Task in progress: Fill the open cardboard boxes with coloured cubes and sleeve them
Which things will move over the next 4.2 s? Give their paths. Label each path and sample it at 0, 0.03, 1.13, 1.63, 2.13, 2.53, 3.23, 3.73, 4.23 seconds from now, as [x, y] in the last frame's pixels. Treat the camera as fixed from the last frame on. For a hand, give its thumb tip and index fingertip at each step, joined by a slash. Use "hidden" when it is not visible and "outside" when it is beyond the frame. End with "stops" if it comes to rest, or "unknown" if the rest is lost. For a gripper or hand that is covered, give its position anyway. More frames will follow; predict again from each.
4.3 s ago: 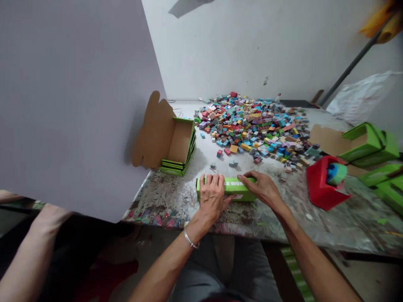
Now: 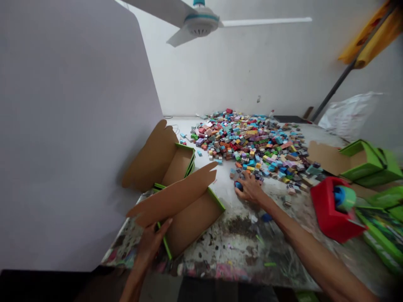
long block of yellow, blue, red and grey cubes: [244, 180] [245, 185] [250, 221] [260, 226] [252, 233] [251, 237] [246, 235] [243, 235] [246, 237]
right hand: [237, 189]/[236, 180] [238, 194]/[237, 185] [257, 232]/[255, 212] [282, 237]/[280, 219] [262, 237]/[253, 221] [263, 240]/[252, 227] [260, 219]/[253, 211] [264, 209]/[256, 204] [260, 244]/[251, 226]

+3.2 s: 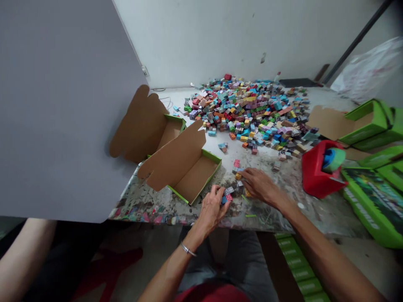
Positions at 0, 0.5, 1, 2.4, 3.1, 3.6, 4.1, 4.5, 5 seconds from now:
long block of yellow, blue, red and grey cubes: [230, 195] [227, 196] [230, 197] [239, 205] [237, 207] stops
dark red patterned cubes: [260, 177] [260, 177] [260, 177] [260, 177] [260, 177] [262, 176] [260, 185] [268, 183] [267, 181]
left hand: [228, 203]/[227, 191] [228, 202]/[227, 191] [230, 207]/[228, 190] [243, 215]/[241, 202] [230, 217]/[230, 199] [211, 215]/[205, 192] [222, 220]/[219, 198] [223, 219]/[221, 200] [226, 216]/[222, 195]
right hand: [245, 183]/[239, 176] [250, 174]/[243, 170] [241, 202]/[235, 189] [277, 204]/[271, 184] [254, 215]/[245, 202] [267, 191]/[261, 179] [267, 197]/[264, 192] [276, 201]/[269, 178] [286, 190]/[279, 185]

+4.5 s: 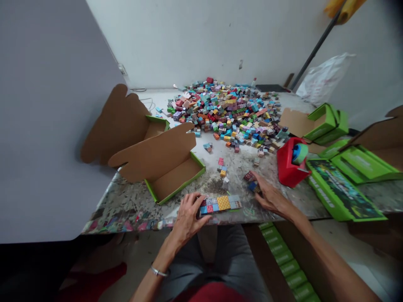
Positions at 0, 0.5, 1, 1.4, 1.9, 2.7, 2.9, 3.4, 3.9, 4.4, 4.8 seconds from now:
dark red patterned cubes: [249, 177] [249, 175] [244, 179] [230, 181] [204, 201] hidden hidden hidden hidden hidden hidden
left hand: [210, 216]/[208, 198] [213, 212]/[209, 193] [245, 183]/[244, 183] [231, 184]/[230, 186] [210, 210]/[208, 198] [223, 214]/[219, 191] [224, 214]/[220, 193] [226, 220]/[221, 193] [235, 217]/[231, 195] [221, 224]/[216, 189] [202, 216]/[200, 195]
right hand: [257, 193]/[251, 172] [265, 182]/[259, 179] [254, 183]/[246, 177] [236, 186]/[229, 181] [220, 198]/[211, 191] [235, 167]/[233, 162] [234, 179]/[229, 172] [228, 185]/[223, 180] [230, 177]/[225, 167] [242, 215]/[233, 190] [230, 204]/[220, 188]

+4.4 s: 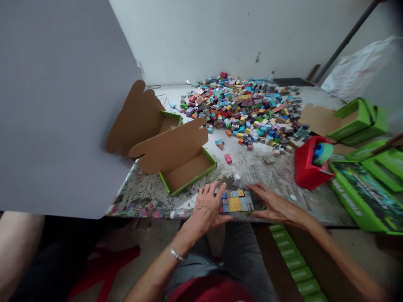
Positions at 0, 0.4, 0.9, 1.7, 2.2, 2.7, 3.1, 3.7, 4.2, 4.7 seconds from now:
long block of yellow, blue, red and grey cubes: [234, 201] [223, 197] [179, 169] [177, 185] stops
small block of pink, blue and green cubes: hidden hidden hidden hidden hidden [243, 179] [243, 179] [244, 186] [236, 192] [234, 199]
left hand: [231, 219]/[226, 185] [212, 209]/[211, 189] [172, 183]/[164, 168] [157, 200]/[153, 191] [232, 197]/[230, 180] [238, 202]/[234, 180] [241, 202]/[234, 180] [238, 195]/[235, 178] [228, 200]/[233, 183] [227, 202]/[232, 198]
right hand: [252, 213]/[243, 187] [240, 200]/[230, 183] [194, 170]/[188, 160] [201, 176]/[202, 173] [217, 148]/[217, 144] [272, 118]/[275, 119] [239, 156]/[240, 148] [245, 187]/[250, 177] [241, 204]/[237, 193] [238, 209]/[237, 195]

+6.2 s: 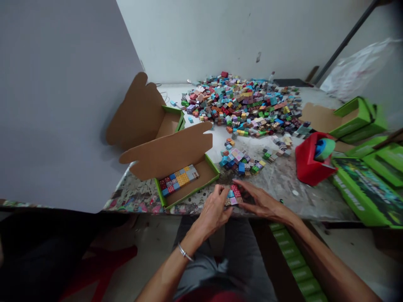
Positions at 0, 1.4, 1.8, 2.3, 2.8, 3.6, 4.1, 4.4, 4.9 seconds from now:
left hand: [230, 208]/[233, 192] [227, 206]/[224, 181] [229, 207]/[232, 186] [232, 208]/[230, 185] [234, 208]/[232, 185] [237, 205]/[235, 185] [239, 209]/[233, 186] [239, 204]/[233, 185] [227, 206]/[231, 189]
right hand: [242, 205]/[234, 181] [227, 188]/[224, 186] [262, 170]/[254, 162] [249, 181]/[248, 175] [263, 181]/[256, 173] [248, 191]/[240, 181] [240, 189]/[232, 182] [244, 191]/[230, 181] [237, 204]/[228, 185]

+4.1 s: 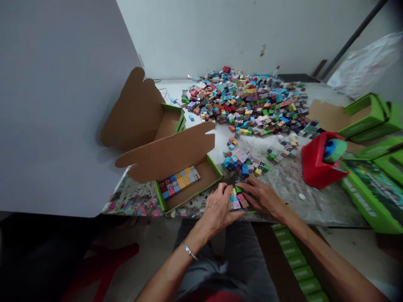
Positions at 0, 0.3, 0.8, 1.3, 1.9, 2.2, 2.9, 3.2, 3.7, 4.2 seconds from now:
open green cardboard box with brown lid: [186, 182] [186, 182] [186, 182] [186, 182] [186, 182] [186, 182] [182, 179] [185, 187] [189, 193] [189, 193]
long block of yellow, blue, red and grey cubes: [180, 182] [180, 182] [180, 182] [180, 182] [180, 182] [180, 182] [174, 185] [180, 187] [180, 192] [180, 192]
small block of pink, blue and green cubes: [238, 200] [238, 199] [233, 199] [232, 200] [206, 166] [205, 168] [202, 167] [204, 178] [209, 182] [208, 182]
left hand: [242, 214]/[236, 189] [243, 208]/[236, 188] [230, 211]/[234, 192] [229, 213]/[235, 196] [203, 175]/[203, 160] [201, 177]/[201, 165] [203, 175]/[203, 170] [206, 205]/[212, 202] [216, 210]/[222, 203] [243, 233]/[253, 230]
right hand: [244, 193]/[235, 185] [248, 194]/[234, 183] [241, 208]/[231, 188] [239, 210]/[232, 189] [212, 171]/[202, 158] [209, 171]/[198, 159] [209, 167]/[206, 167] [215, 179]/[215, 179] [247, 172]/[247, 163] [238, 179]/[231, 167]

